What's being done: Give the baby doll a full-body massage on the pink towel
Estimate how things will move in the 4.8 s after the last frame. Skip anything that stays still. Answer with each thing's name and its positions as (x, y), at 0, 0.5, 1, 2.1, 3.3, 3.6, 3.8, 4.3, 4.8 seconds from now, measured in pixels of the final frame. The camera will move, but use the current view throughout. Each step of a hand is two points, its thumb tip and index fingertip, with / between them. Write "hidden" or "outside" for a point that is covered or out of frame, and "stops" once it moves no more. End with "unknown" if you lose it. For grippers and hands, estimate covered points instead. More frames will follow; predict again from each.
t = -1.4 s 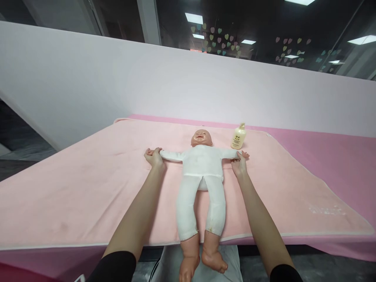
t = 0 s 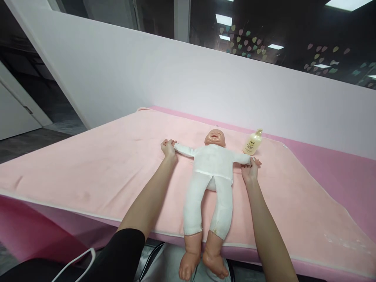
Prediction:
left hand: (173, 141)/(166, 140) (164, 145)/(160, 138) (173, 138)/(173, 131) (202, 155)/(207, 153) stops
right hand: (250, 158)/(250, 157) (262, 166)/(267, 167) (247, 157)/(249, 154) (227, 159)/(225, 156) stops

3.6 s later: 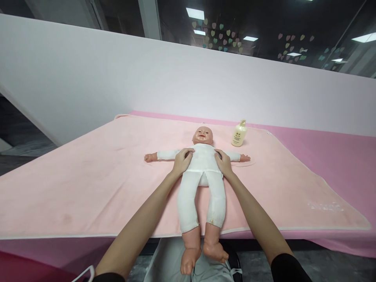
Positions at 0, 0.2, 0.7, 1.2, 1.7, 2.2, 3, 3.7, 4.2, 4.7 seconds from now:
left hand: (191, 153)/(194, 152) (191, 153)/(194, 152) (190, 153)/(195, 152) (191, 154)/(195, 153) (190, 154)/(194, 151) (193, 154)/(195, 148) (193, 154)/(195, 149) (192, 154)/(194, 149) (181, 155)/(176, 150) (184, 156)/(183, 151)
right hand: (216, 154)/(213, 151) (216, 154)/(213, 150) (216, 154)/(213, 151) (216, 154)/(213, 151) (216, 154)/(213, 151) (220, 155)/(214, 151) (221, 156)/(214, 152) (229, 156)/(230, 153) (225, 158)/(228, 158) unknown

